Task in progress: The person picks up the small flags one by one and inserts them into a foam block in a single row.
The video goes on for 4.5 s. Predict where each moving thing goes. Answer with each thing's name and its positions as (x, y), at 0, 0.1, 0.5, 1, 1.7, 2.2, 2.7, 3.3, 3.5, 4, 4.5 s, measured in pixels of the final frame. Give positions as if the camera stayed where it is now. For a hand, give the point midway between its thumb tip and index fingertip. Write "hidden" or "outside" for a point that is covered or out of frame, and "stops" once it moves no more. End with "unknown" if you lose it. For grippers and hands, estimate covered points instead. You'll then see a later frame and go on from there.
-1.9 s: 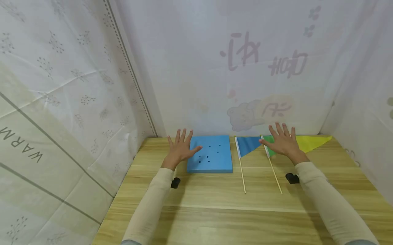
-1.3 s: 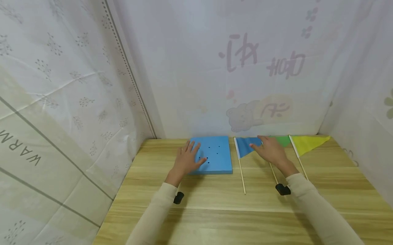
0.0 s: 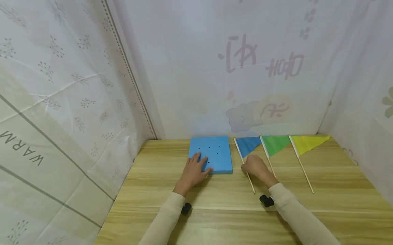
blue pennant flag on a stick: (246, 146) (246, 146) (246, 145) (246, 140) (248, 133) (246, 125) (242, 118) (228, 112) (224, 110) (215, 107) (210, 106)
right hand: (243, 169) (243, 169) (243, 169) (241, 165) (242, 158) (239, 154) (234, 148) (224, 141) (220, 139) (211, 135) (205, 132)

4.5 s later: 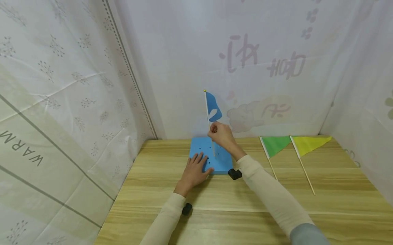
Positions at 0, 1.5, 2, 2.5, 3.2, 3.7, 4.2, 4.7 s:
blue pennant flag on a stick: (211, 106) (198, 109) (197, 112) stops
right hand: (205, 132) (192, 132) (191, 134) (191, 134) (197, 133) (215, 131) (239, 131) (255, 140)

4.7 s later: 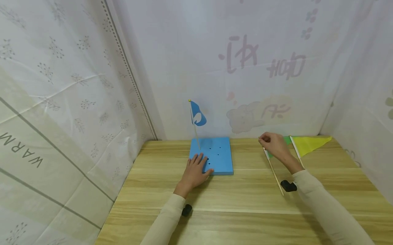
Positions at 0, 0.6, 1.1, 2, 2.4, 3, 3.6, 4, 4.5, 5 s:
green pennant flag on a stick: (273, 152) (273, 152) (273, 146) (276, 146) (276, 146) (273, 139) (268, 134) (266, 127) (263, 119) (258, 114)
right hand: (255, 141) (267, 154) (268, 167) (269, 169) (269, 169) (266, 161) (264, 155) (262, 151) (257, 145) (252, 141)

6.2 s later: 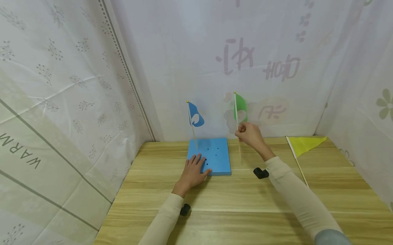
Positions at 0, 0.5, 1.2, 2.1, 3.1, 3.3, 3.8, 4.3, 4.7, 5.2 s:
green pennant flag on a stick: (239, 107) (233, 104) (222, 102) (211, 104) (208, 111) stops
right hand: (234, 132) (227, 131) (216, 128) (204, 127) (202, 133) (201, 133) (203, 133) (214, 131) (232, 131) (257, 131)

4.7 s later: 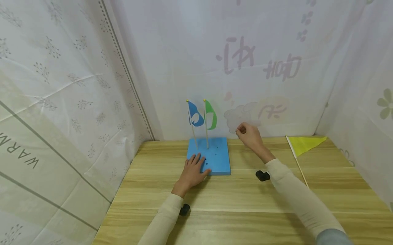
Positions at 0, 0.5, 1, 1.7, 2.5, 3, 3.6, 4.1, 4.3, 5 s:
yellow pennant flag on a stick: (301, 144) (301, 144) (301, 144) (301, 144) (300, 146) (301, 147) (291, 142) (286, 132) (284, 126) (272, 116)
right hand: (232, 131) (257, 131) (281, 138) (297, 161) (299, 169) (298, 168) (293, 161) (283, 152) (278, 150) (265, 139)

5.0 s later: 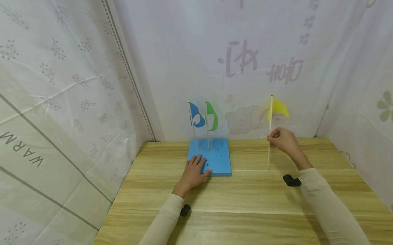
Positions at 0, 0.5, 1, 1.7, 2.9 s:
yellow pennant flag on a stick: (276, 109) (268, 102) (258, 98) (242, 99) hidden
right hand: (266, 138) (256, 133) (247, 129) (232, 129) unknown

